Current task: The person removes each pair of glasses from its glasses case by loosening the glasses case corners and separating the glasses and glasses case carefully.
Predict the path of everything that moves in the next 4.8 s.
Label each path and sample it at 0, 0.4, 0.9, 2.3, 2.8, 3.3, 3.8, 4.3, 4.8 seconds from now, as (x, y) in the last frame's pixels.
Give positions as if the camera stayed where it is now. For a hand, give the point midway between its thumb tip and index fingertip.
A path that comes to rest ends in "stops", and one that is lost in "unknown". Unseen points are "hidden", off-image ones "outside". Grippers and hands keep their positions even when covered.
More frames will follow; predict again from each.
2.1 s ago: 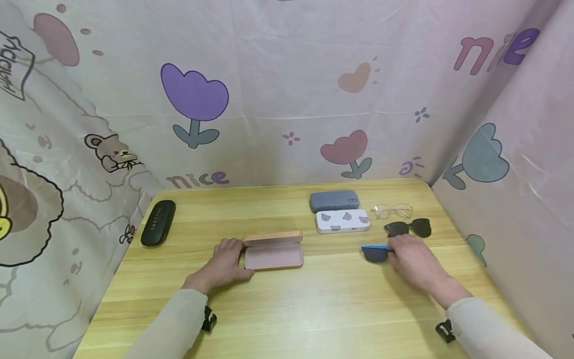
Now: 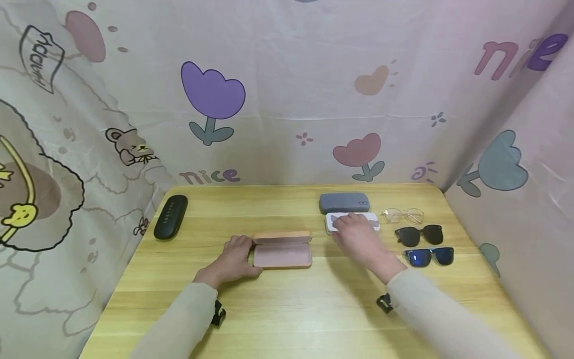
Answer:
left hand: (253, 260) (253, 259) (252, 259) (251, 256) (251, 258) (252, 258) (254, 260) (257, 262) (265, 273)
right hand: (329, 231) (300, 234) (296, 238) (294, 240) (294, 245) (294, 252) (293, 259) (289, 263) (292, 265)

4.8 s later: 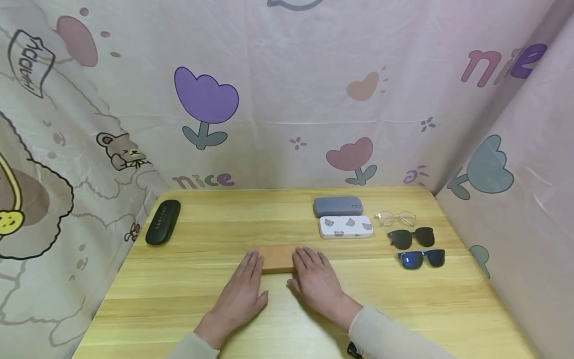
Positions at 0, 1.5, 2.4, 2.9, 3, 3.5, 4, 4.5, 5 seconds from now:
orange glasses case: (280, 258) (340, 251) (349, 249) stops
black glasses case: (162, 221) (162, 221) (162, 221) (162, 221) (162, 221) (162, 221) (164, 218) (170, 218) (199, 220)
left hand: (259, 278) (317, 276) (327, 274) (290, 257) (274, 250) (182, 215) (167, 222) (174, 225) (201, 232)
right hand: (286, 269) (347, 259) (355, 257) (329, 263) (325, 264) (315, 264) (316, 261) (313, 257) (293, 253)

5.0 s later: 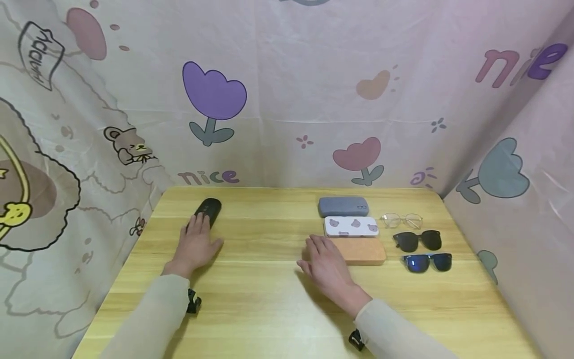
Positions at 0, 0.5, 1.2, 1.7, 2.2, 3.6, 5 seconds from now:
black glasses case: (204, 217) (237, 227) (271, 260) stops
left hand: (205, 229) (238, 243) (268, 270) (250, 264) (252, 268) stops
right hand: (298, 253) (285, 255) (277, 257) (277, 262) (278, 266) (275, 266) (277, 261)

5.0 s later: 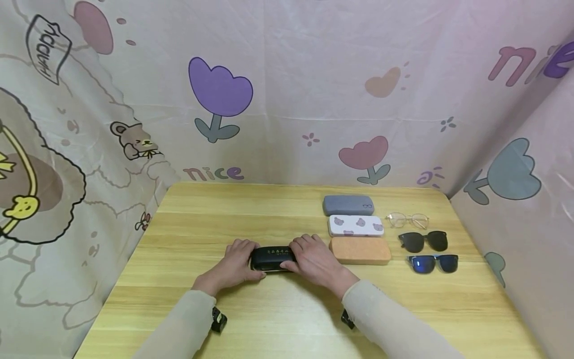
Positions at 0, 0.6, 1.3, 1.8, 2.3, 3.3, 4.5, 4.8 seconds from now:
right hand: (281, 259) (281, 255) (283, 242) (286, 255) (276, 259) (279, 261) (280, 263) (283, 264)

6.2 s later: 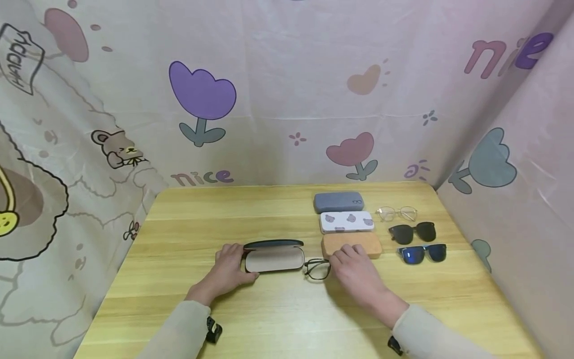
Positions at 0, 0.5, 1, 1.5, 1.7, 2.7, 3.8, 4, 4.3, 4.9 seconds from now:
black-framed clear glasses: (327, 268) (362, 273) (405, 274) (434, 273) stops
right hand: (332, 268) (363, 272) (404, 272) (436, 268) (439, 269) (328, 244) (280, 249) stops

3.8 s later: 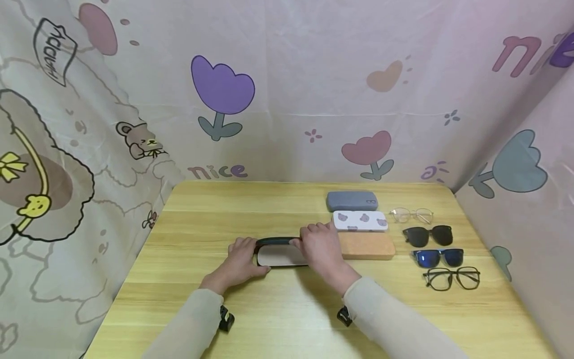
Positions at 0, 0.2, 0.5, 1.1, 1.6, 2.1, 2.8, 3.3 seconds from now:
black glasses case: (285, 252) (286, 252) (286, 253) (285, 253) (285, 253) (284, 253) (292, 257) (319, 271)
left hand: (258, 258) (258, 257) (258, 258) (258, 258) (260, 259) (260, 259) (269, 270) (298, 292)
right hand: (292, 245) (292, 246) (293, 246) (292, 248) (292, 250) (292, 262) (294, 264) (325, 280)

